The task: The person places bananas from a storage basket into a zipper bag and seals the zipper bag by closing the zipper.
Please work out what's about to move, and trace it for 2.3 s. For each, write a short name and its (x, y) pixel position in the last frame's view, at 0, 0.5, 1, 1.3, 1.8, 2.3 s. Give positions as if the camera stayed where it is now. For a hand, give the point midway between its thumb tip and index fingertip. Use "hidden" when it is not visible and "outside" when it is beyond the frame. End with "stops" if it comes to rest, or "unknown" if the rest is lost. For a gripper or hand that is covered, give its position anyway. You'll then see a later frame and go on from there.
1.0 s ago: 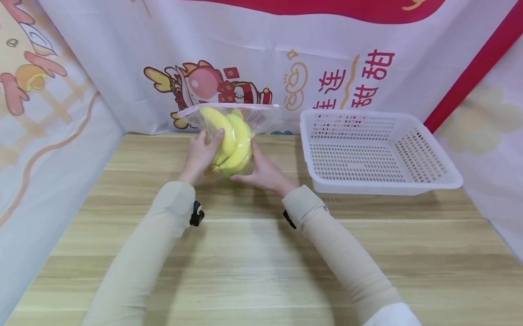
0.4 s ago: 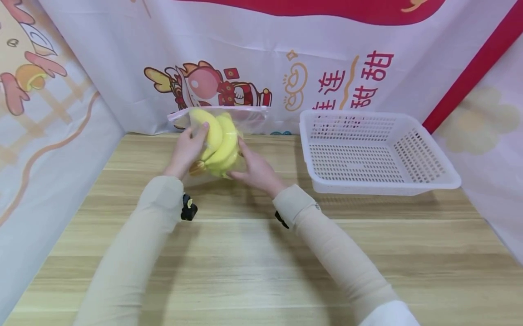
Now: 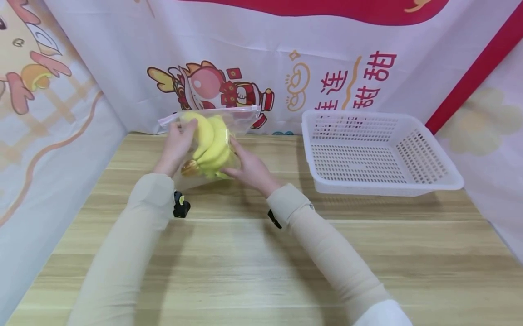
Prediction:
clear zipper bag of bananas: (208, 142) (203, 141) (200, 139) (198, 139) (193, 141) (192, 141)
left hand: (187, 122) (181, 118) (169, 114) (163, 115) (156, 119) (158, 121)
right hand: (220, 152) (213, 152) (208, 155) (207, 159) (214, 156) (214, 148)

